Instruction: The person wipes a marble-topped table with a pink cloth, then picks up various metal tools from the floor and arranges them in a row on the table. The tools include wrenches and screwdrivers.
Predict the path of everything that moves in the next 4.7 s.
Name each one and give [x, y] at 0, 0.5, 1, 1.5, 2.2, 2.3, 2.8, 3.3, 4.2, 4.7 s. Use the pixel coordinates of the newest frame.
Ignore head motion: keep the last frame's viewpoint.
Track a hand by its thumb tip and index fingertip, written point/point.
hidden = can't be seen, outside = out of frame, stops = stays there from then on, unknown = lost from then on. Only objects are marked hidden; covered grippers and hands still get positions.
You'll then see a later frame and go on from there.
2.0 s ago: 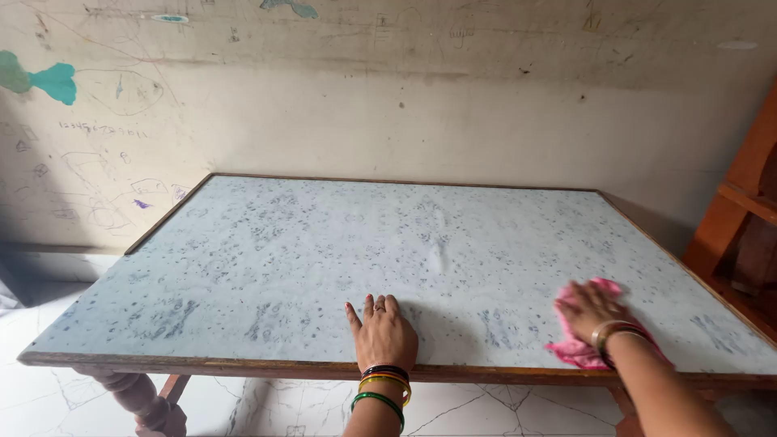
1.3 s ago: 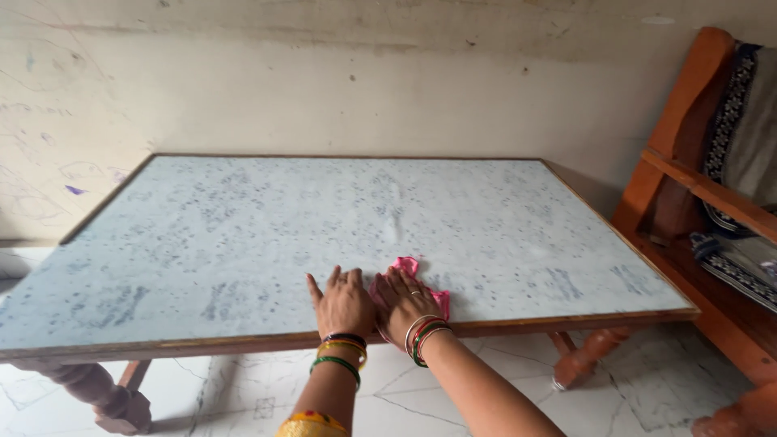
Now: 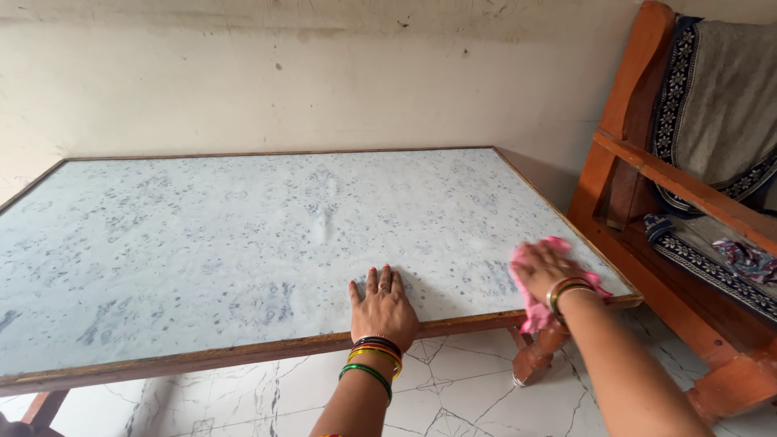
pink cloth: [549, 282] [473, 285] [514, 287] [518, 288] [470, 249] [479, 238] [524, 240] [505, 271] [441, 255] [333, 284]
left hand: [398, 300]/[391, 269] [402, 301]/[392, 270] [401, 300]/[393, 269] [401, 303]/[391, 269] [446, 280]/[421, 235] [452, 272]/[424, 234] [446, 272]/[421, 244] [365, 283]/[325, 255] [338, 283]/[312, 262] [299, 306]/[271, 262]
right hand: [509, 269]/[520, 254] [431, 285]/[438, 255] [484, 276]/[487, 250] [485, 271]/[484, 246] [433, 235]/[432, 216] [443, 225]/[447, 207] [505, 218]/[526, 209] [479, 252]/[506, 238] [413, 251]/[430, 226] [313, 297]/[319, 263]

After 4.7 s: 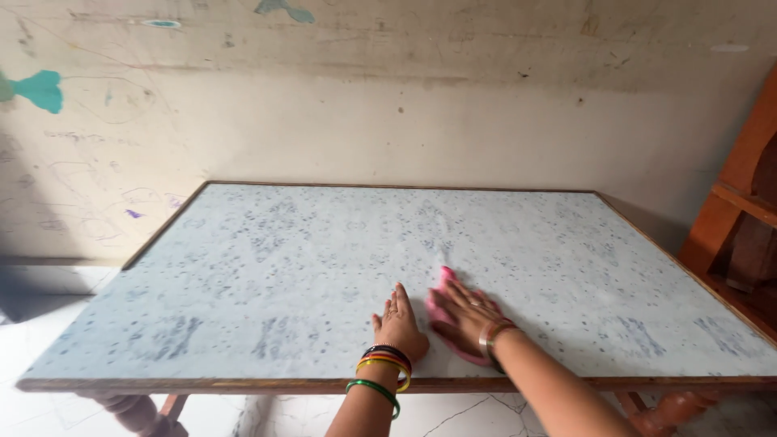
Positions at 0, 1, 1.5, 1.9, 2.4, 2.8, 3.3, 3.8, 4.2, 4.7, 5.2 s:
pink cloth: [452, 313] [270, 275] [282, 315] [343, 319] [265, 316] [393, 312] [342, 298] [418, 306] [292, 277] [297, 263] [252, 273]
left hand: [420, 331]/[394, 284] [212, 315]/[193, 288] [206, 307]/[193, 299] [208, 308]/[199, 301] [208, 294]/[195, 286] [218, 299]/[202, 296] [244, 322]/[228, 296] [283, 339]/[238, 288] [289, 339]/[240, 287] [295, 337]/[248, 287] [269, 321]/[241, 295]
right hand: [433, 324]/[436, 290] [237, 282]/[261, 253] [262, 329]/[262, 290] [316, 333]/[332, 293] [239, 330]/[255, 291] [365, 311]/[384, 282] [309, 300]/[336, 283] [392, 306]/[412, 278] [275, 293]/[286, 268] [271, 269]/[286, 243] [232, 287]/[234, 262]

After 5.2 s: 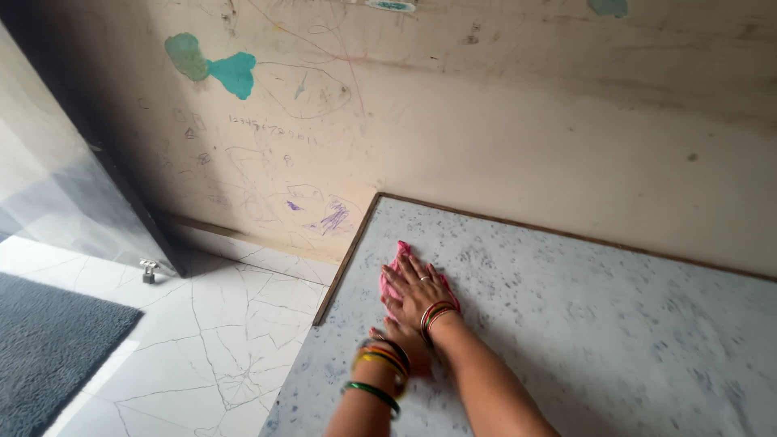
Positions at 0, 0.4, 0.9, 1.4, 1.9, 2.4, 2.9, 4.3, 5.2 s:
pink cloth: [410, 284] [407, 344] outside hidden hidden outside outside outside outside
left hand: [442, 369]/[400, 314] [395, 333]/[365, 316] outside unknown
right hand: [388, 298]/[389, 262] [367, 389]/[368, 335] outside unknown

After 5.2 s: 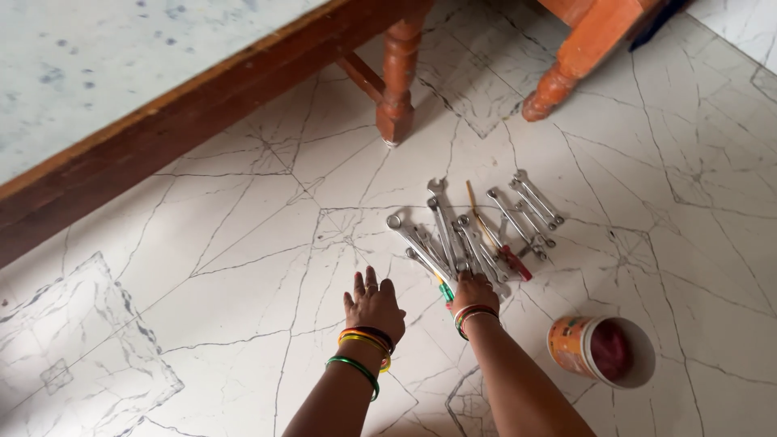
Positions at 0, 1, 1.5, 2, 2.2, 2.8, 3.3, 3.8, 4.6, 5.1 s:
large steel combination wrench: [424, 254] hidden outside outside outside outside outside outside stops
right hand: [452, 300]/[465, 281] outside outside outside outside outside outside outside unknown

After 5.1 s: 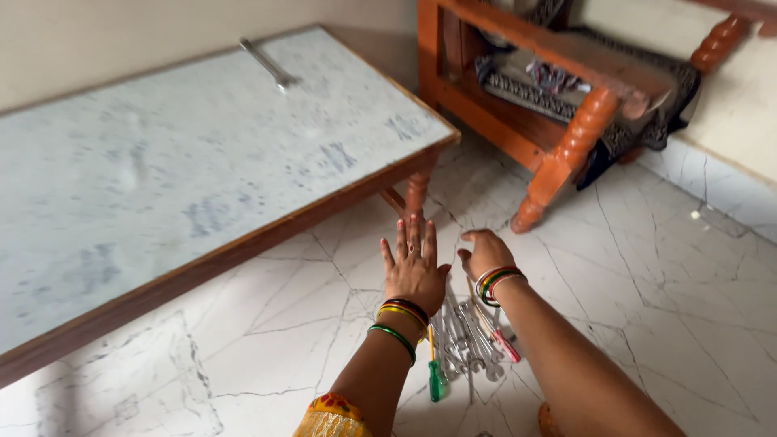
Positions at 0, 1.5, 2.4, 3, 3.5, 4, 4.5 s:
steel open-ended wrench: hidden [454, 291] [413, 55] [269, 98] [246, 95] [237, 89] [232, 88]
long steel ring wrench: hidden [466, 312] [420, 171] [134, 157] [199, 122] [207, 103] [207, 101]
left hand: [448, 265]/[429, 219] [426, 298]/[403, 268] [381, 272]/[380, 251] [165, 197]/[159, 198] [219, 143]/[216, 146] [225, 124]/[220, 126] [225, 119]/[223, 124]
right hand: [461, 252]/[464, 237] [458, 318]/[460, 317] [423, 73]/[399, 131] [287, 147]/[285, 137] [263, 117]/[262, 102] [251, 109]/[245, 98] [245, 109]/[244, 97]

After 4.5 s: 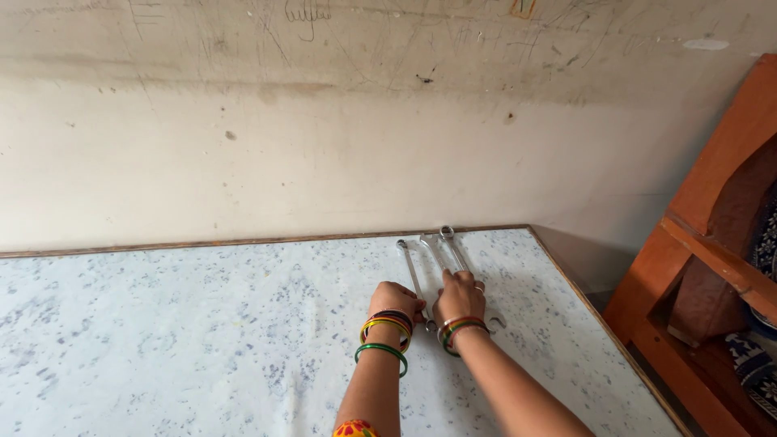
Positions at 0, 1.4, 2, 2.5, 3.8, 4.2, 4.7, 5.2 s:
steel open-ended wrench: [438, 262] [455, 273] stops
long steel ring wrench: [415, 282] [436, 278] [430, 270] stops
left hand: [423, 301]/[417, 303] [428, 341]/[431, 305] [428, 383]/[395, 321] outside outside outside outside outside
right hand: [446, 293]/[447, 275] [445, 308]/[443, 307] [459, 376]/[472, 334] outside outside outside outside outside

